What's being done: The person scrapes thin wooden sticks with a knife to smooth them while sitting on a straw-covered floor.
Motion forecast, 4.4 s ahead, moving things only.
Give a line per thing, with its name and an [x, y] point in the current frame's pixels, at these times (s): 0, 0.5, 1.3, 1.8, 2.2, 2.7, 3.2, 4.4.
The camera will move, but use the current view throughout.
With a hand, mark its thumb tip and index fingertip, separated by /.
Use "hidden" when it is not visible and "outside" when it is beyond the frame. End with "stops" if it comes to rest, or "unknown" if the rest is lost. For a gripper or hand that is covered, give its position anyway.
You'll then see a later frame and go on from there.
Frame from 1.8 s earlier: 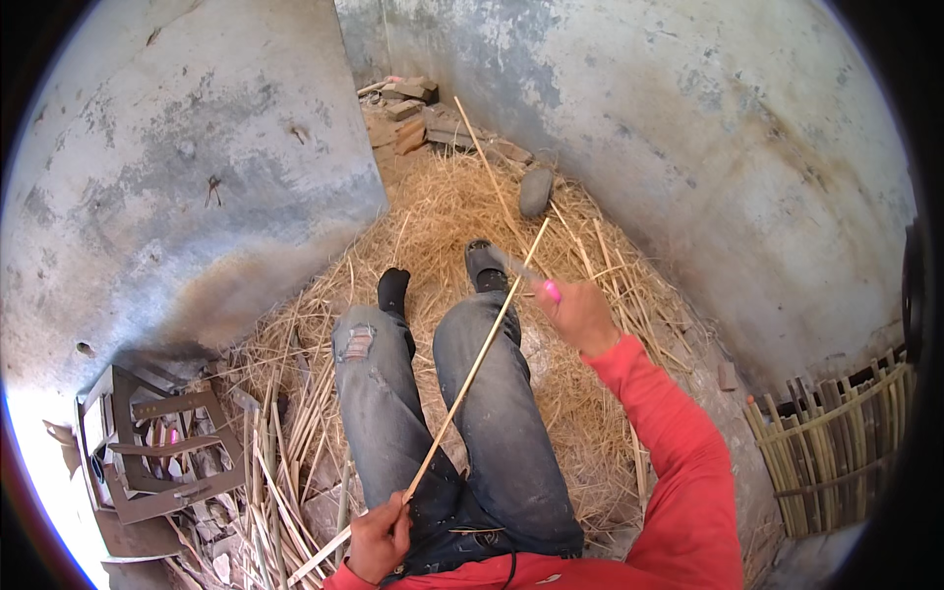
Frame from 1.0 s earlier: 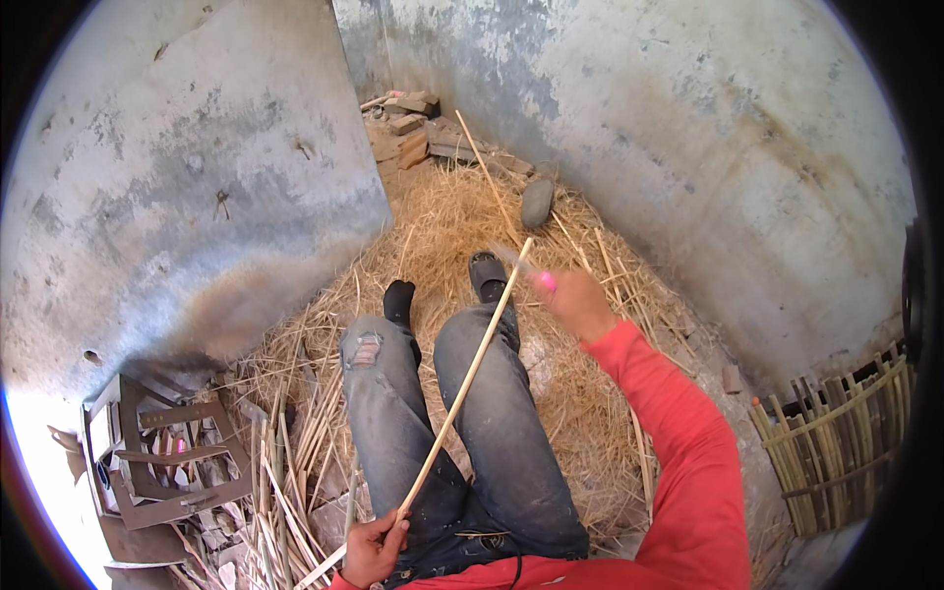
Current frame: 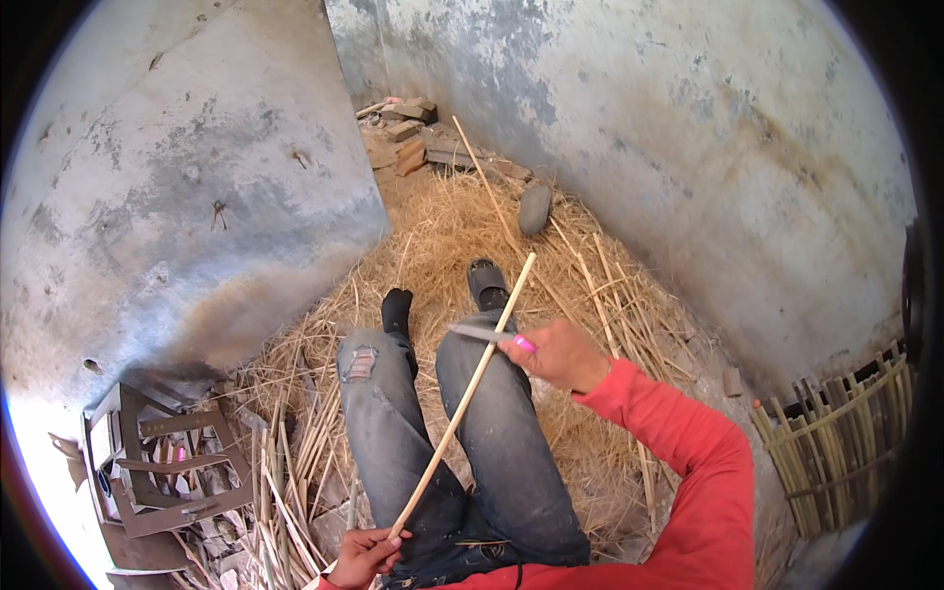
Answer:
knife with pink handle: [501, 338] [538, 287] [501, 331] [568, 243] [534, 253] [525, 278] [518, 312] [523, 348]
left hand: [399, 539]/[409, 534] [388, 540]/[406, 542] [391, 533]/[410, 533] [397, 544]/[411, 542] [390, 539]/[405, 538] [388, 540]/[401, 538] [398, 536]/[412, 535] [407, 519]/[421, 516]
right hand: [506, 346]/[532, 351] [535, 297]/[553, 319] [502, 342]/[538, 340] [576, 249]/[591, 280] [548, 264]/[551, 282] [534, 283]/[544, 290] [532, 321]/[541, 328] [539, 356]/[550, 366]

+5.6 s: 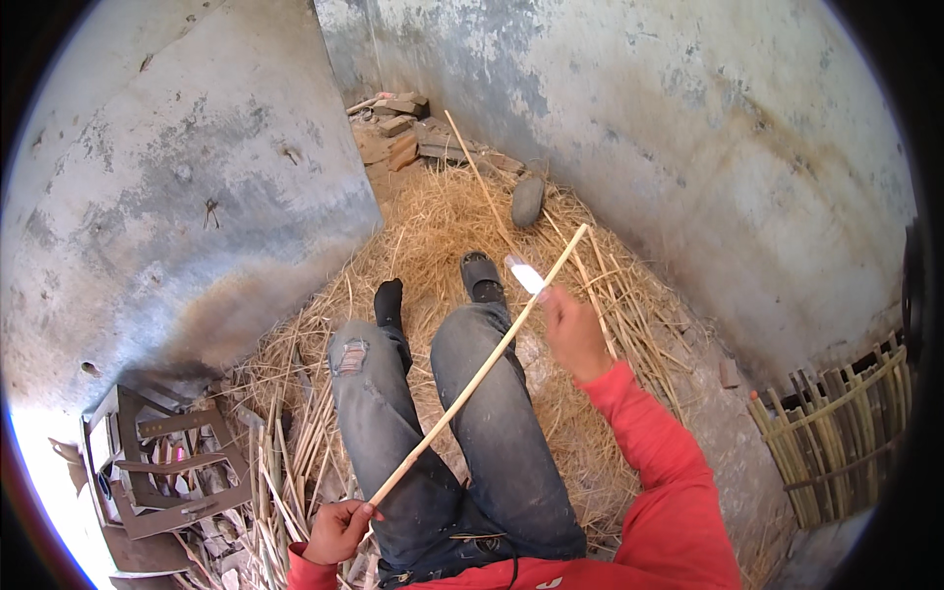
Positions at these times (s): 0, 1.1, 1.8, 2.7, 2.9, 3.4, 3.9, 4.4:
long thin bamboo stick: [459, 403] [458, 403] [459, 399] [467, 393] [465, 387] [527, 424] [491, 364] [464, 367]
knife with pink handle: [537, 288] [523, 306] [545, 284] [501, 355] [579, 275] [660, 273] [607, 247] [586, 219]
left hand: [368, 507]/[379, 522] [372, 505]/[377, 520] [374, 505]/[378, 518] [394, 498]/[400, 513] [393, 505]/[399, 517] [411, 533]/[421, 541] [382, 510]/[397, 527] [359, 500]/[371, 520]
right hand: [545, 298]/[547, 308] [536, 310]/[543, 328] [542, 300]/[548, 320] [505, 374]/[515, 384] [575, 286]/[573, 309] [622, 297]/[613, 290] [620, 261]/[613, 288] [591, 230]/[598, 257]

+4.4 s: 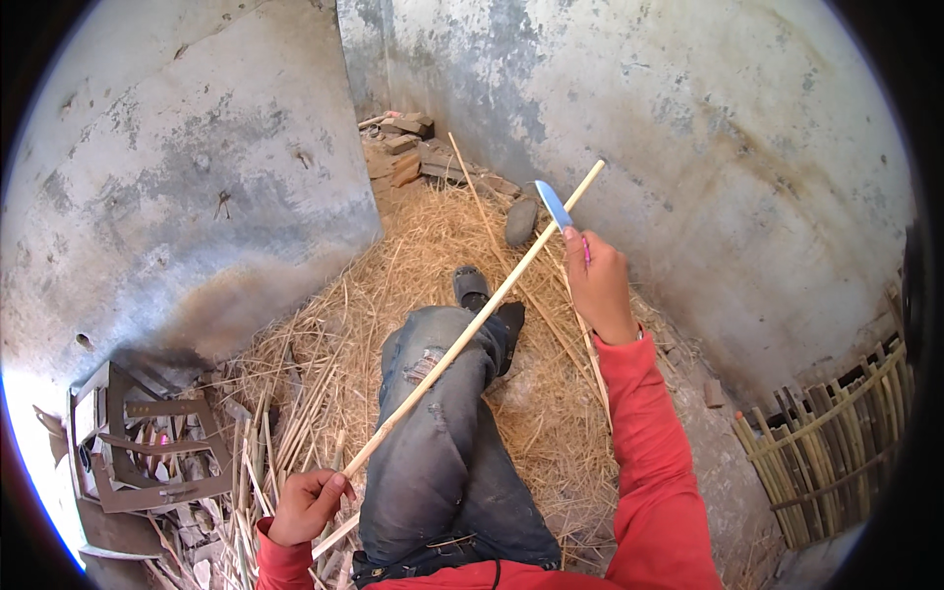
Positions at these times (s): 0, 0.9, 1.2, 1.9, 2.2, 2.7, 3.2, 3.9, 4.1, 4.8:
long thin bamboo stick: [450, 357] [458, 354] [463, 346] [461, 334] [461, 335] [440, 364] [435, 372] [437, 374] [434, 369] [445, 349]
knife with pink handle: [566, 224] [514, 275] [548, 240] [528, 244] [528, 244] [581, 208] [496, 301] [543, 257] [483, 315] [505, 278]
left hand: [340, 477]/[350, 499] [364, 459]/[373, 481] [371, 452]/[376, 472] [371, 457]/[364, 469] [374, 456]/[363, 470] [361, 462]/[353, 471] [360, 465]/[354, 471] [359, 469]/[354, 455] [363, 466]/[359, 453] [389, 439]/[383, 425]
right hand: [570, 233]/[578, 260] [529, 287]/[539, 306] [540, 262]/[546, 287] [537, 255]/[544, 280] [536, 255]/[541, 277] [577, 215]/[583, 239] [512, 307]/[530, 324] [548, 279]/[557, 303] [510, 318]/[525, 338] [514, 296]/[528, 322]

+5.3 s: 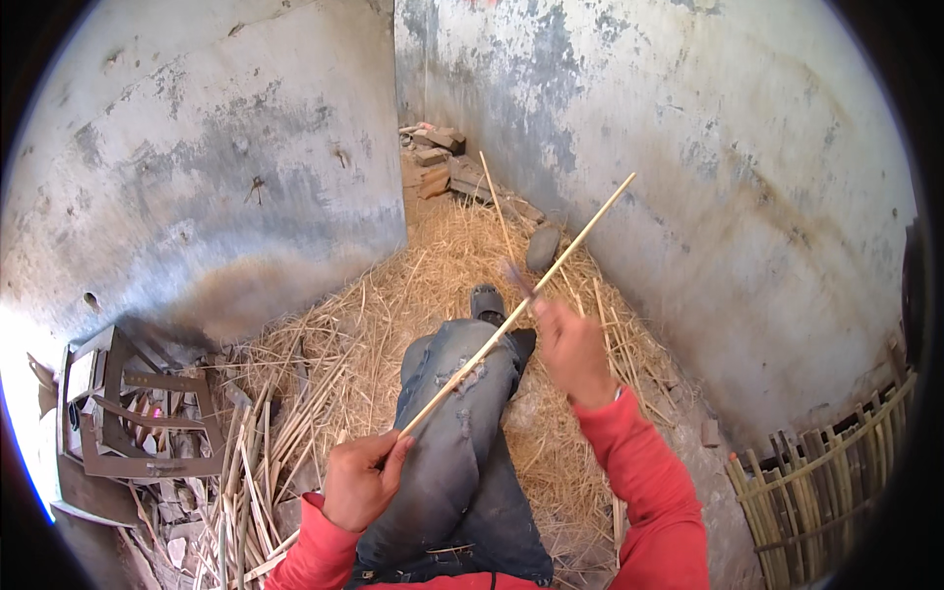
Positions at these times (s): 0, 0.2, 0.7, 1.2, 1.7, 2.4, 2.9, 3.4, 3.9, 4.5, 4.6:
long thin bamboo stick: [466, 369] [473, 368] [487, 341] [481, 347] [486, 351] [456, 362] [443, 363] [459, 351] [422, 363] stops
knife with pink handle: [528, 294] [492, 339] [580, 258] [505, 321] [581, 258] [626, 240] [532, 300] [497, 321] [633, 247] [583, 281] [568, 291]
left hand: [407, 444]/[401, 446] [419, 432]/[412, 433] [431, 403]/[426, 399] [442, 400]/[434, 394] [440, 406]/[435, 399] [371, 420]/[371, 404] [380, 411]/[376, 399] [388, 409]/[382, 409] [298, 425]/[290, 428] stops
right hand: [530, 315]/[542, 335] [514, 335]/[526, 352] [573, 278]/[572, 304] [529, 320]/[535, 344] [588, 271]/[581, 299] [628, 250]/[632, 223] [538, 321]/[537, 289] [519, 340]/[510, 308] [633, 256]/[638, 234] [587, 300]/[587, 272] [579, 307]/[578, 277]

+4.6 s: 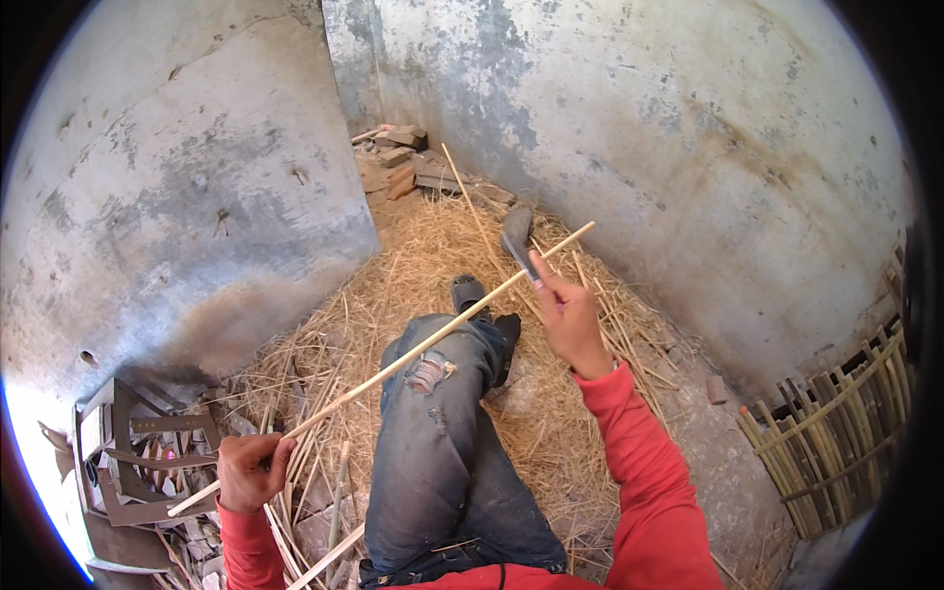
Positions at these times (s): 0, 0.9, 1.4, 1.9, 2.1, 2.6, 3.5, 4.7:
long thin bamboo stick: [389, 370] [395, 368] [410, 361] [384, 369] [388, 366] [412, 347] [379, 376] [437, 357]
knife with pink handle: [529, 270] [468, 323] [529, 264] [533, 250] [498, 275] [450, 312] [485, 278] [478, 303]
left hand: [287, 440]/[282, 447] [300, 444]/[297, 448] [314, 434]/[312, 438] [287, 443]/[284, 444] [297, 439]/[293, 442] [334, 422]/[331, 422] [286, 456]/[290, 457] [348, 426]/[347, 426]
right hand: [543, 285]/[538, 254] [485, 343]/[476, 306] [536, 274]/[531, 247] [541, 261]/[537, 235] [509, 288]/[501, 259] [470, 324]/[458, 292] [496, 293]/[489, 262] [479, 319]/[479, 279]

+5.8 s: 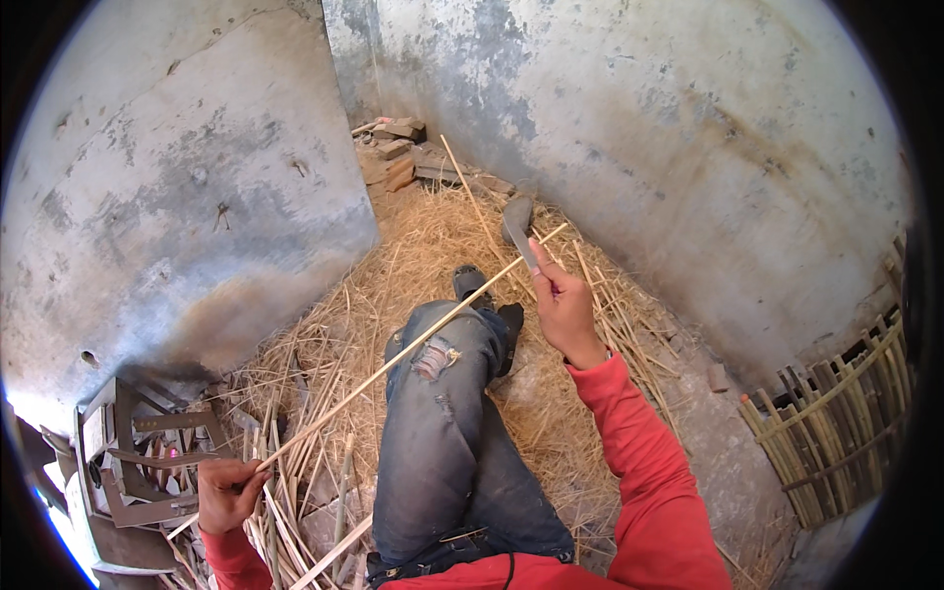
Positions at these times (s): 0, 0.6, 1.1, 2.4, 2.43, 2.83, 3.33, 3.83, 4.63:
long thin bamboo stick: [375, 378] [415, 345] [420, 362] [381, 388] [383, 386] [414, 372] [419, 361] [389, 383] [450, 365]
knife with pink handle: [529, 260] [438, 341] [514, 259] [585, 239] [586, 235] [491, 317] [442, 337] [598, 238] [590, 227]
left hand: [265, 475]/[260, 468] [358, 408]/[354, 407] [306, 454]/[303, 447] [274, 477]/[275, 474] [274, 476]/[274, 473] [327, 459]/[326, 444] [357, 427]/[357, 411] [288, 462]/[294, 450] [385, 436]/[382, 411]
right hand: [534, 274]/[530, 246] [466, 359]/[443, 328] [506, 280]/[519, 236] [587, 256]/[582, 239] [590, 253]/[586, 234] [507, 333]/[494, 300] [466, 369]/[444, 332] [603, 253]/[598, 236] [584, 222]/[574, 233]

